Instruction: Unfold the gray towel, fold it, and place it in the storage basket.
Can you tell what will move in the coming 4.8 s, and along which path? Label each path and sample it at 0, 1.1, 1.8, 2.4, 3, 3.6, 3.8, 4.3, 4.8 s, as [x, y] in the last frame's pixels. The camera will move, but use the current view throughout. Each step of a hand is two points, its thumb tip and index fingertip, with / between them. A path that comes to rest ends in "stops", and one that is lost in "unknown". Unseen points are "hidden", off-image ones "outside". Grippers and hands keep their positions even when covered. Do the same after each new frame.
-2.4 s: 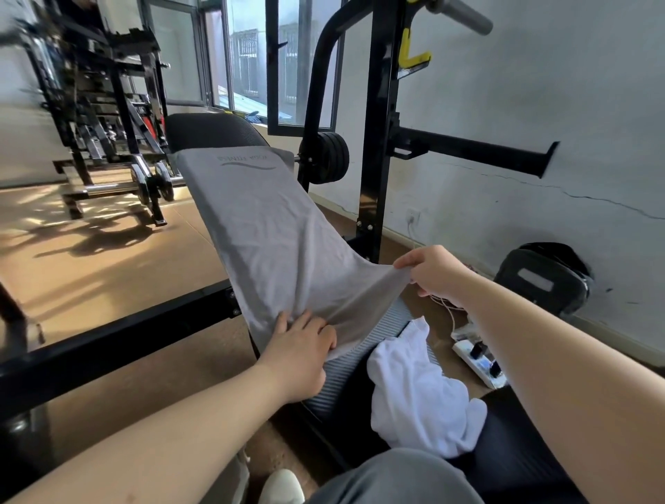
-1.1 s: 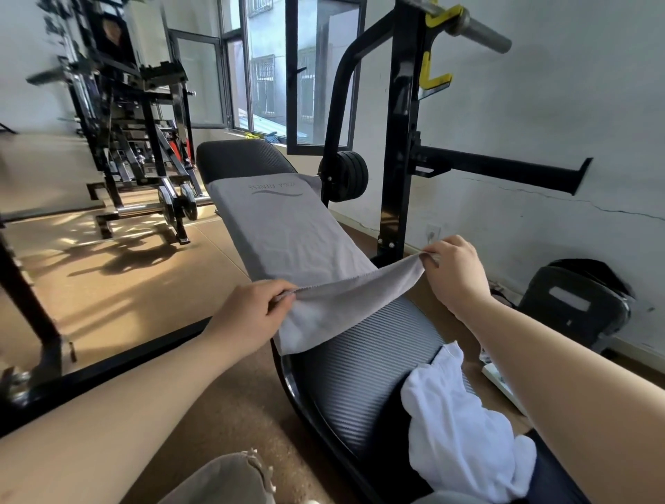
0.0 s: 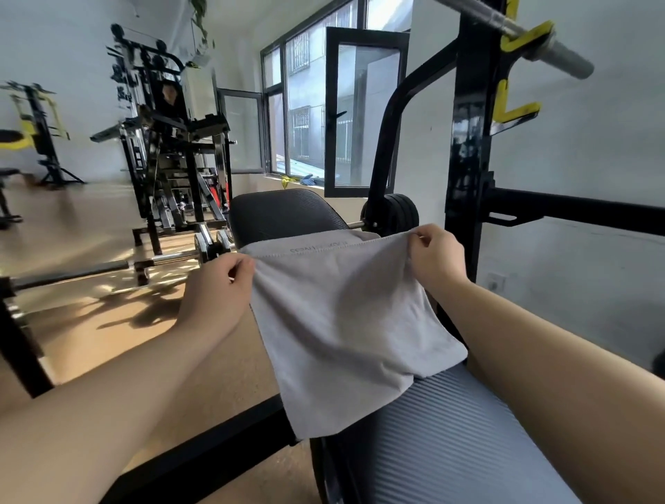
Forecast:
gray towel: [341, 322] [337, 315] [324, 317] outside outside outside outside outside outside
left hand: [247, 255]/[257, 263] [253, 239]/[254, 244] [170, 218]/[175, 214] outside outside outside outside outside outside
right hand: [418, 233]/[409, 232] [381, 234]/[375, 238] [440, 191]/[430, 201] [322, 351]/[317, 370] [240, 472]/[230, 479] [242, 491]/[239, 494] [248, 486]/[244, 487] [241, 499]/[235, 502] [242, 503]/outside

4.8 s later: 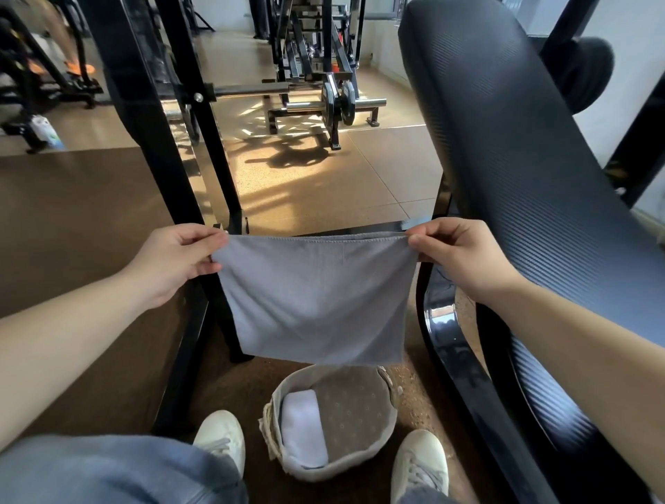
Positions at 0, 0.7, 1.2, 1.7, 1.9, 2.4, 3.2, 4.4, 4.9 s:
gray towel: [317, 297] [318, 300] [318, 305] [360, 310] [367, 313] [375, 325] [378, 324] [345, 313] [351, 328]
left hand: [224, 235]/[229, 234] [229, 249]/[235, 250] [253, 245]/[249, 256] [347, 247]/[343, 253] [366, 252]/[369, 260] [370, 249]/[376, 262] [327, 257]/[321, 260] [313, 271]/[312, 264] [334, 295]/[334, 287]
right hand: [412, 237]/[409, 237] [414, 244]/[409, 243] [402, 276]/[402, 279] [385, 252]/[380, 258] [384, 252]/[381, 255] [379, 261]/[371, 254] [394, 272]/[387, 266] [392, 288]/[383, 286] [382, 306]/[388, 275]

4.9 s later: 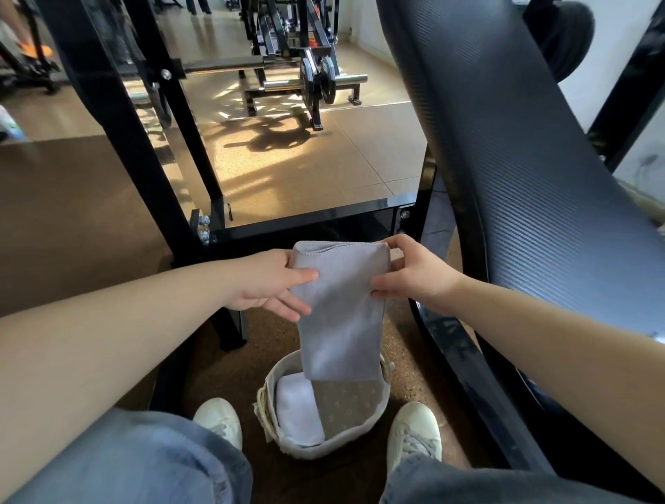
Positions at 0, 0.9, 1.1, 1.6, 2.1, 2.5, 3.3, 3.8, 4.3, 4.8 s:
gray towel: [340, 307] [344, 289] [346, 294] [344, 302] [340, 291] [333, 295] [346, 291] [348, 284] [340, 277] [344, 262]
left hand: [321, 274]/[321, 266] [315, 280]/[324, 243] [317, 270]/[321, 253] [314, 272]/[317, 270] [314, 246]/[313, 247] [311, 245]/[307, 242] [321, 276]/[325, 237] [317, 253]/[322, 233] [300, 240]/[313, 246] [323, 297]/[324, 233]
right hand: [371, 283]/[376, 251] [377, 280]/[367, 247] [384, 271]/[371, 249] [384, 274]/[376, 271] [376, 257]/[376, 245] [371, 269]/[374, 229] [381, 272]/[365, 252] [379, 254]/[376, 232] [371, 264]/[363, 237] [367, 289]/[363, 240]

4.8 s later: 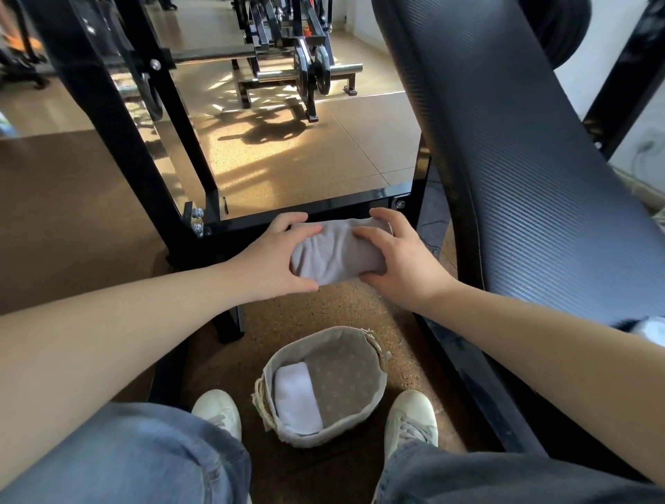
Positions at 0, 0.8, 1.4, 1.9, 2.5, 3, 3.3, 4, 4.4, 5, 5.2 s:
gray towel: [338, 251] [349, 281] [342, 268] [323, 282] [312, 315] [346, 349] [341, 370] [326, 391] stops
left hand: [317, 286]/[317, 222] [301, 264]/[332, 240] [316, 265]/[309, 219] [324, 254]/[290, 222] [297, 284]/[285, 263] [296, 345]/[297, 331] [306, 380]/[309, 361] [295, 407]/[298, 362] [299, 412]/[301, 367] stops
right hand: [361, 278]/[356, 229] [350, 258]/[351, 243] [353, 262]/[362, 240] [330, 288]/[331, 225] [313, 328]/[311, 267] [346, 352]/[344, 306] [345, 371]/[340, 327] [333, 389]/[326, 349] [330, 400]/[315, 358] [322, 413]/[308, 363] [324, 418]/[309, 368]

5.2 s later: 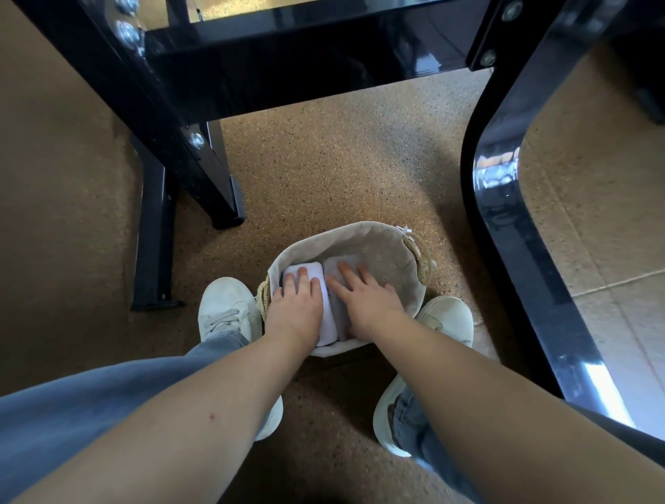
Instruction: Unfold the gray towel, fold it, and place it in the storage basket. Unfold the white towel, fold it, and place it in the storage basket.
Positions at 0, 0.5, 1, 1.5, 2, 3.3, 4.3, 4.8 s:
left hand: [314, 324]/[312, 271] [319, 328]/[314, 262] [324, 314]/[325, 255] [382, 277]/[375, 181] outside unknown
right hand: [345, 328]/[328, 270] [346, 326]/[326, 268] [358, 295]/[346, 242] [440, 263]/[426, 179] outside unknown

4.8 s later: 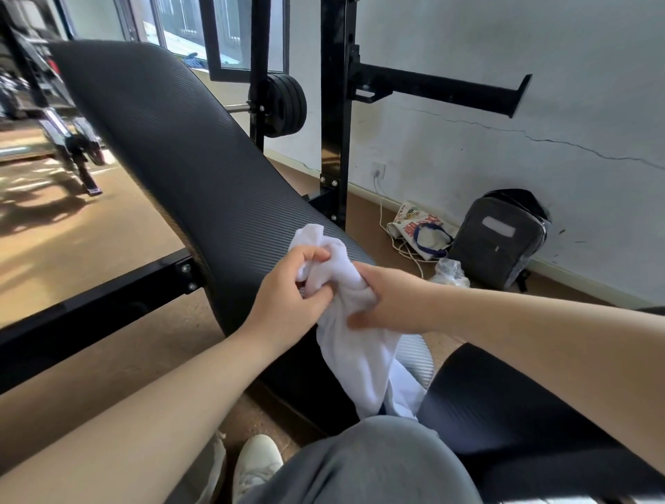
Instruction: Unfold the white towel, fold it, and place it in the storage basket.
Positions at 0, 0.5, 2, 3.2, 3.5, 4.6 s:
white towel: [355, 327] [364, 327] [345, 302] [352, 343] [355, 344] [309, 314]
dark purple towel: hidden hidden [351, 359] [415, 382] [413, 384] [392, 367]
left hand: [335, 285]/[328, 253] [352, 280]/[340, 263] [346, 320]/[320, 263] [336, 392]/[346, 316] [333, 363]/[350, 345] [302, 244]/[301, 219]
right hand: [348, 321]/[340, 292] [352, 254]/[349, 229] [384, 277]/[354, 240] [403, 396]/[368, 338] [422, 395]/[376, 338] [334, 261]/[320, 232]

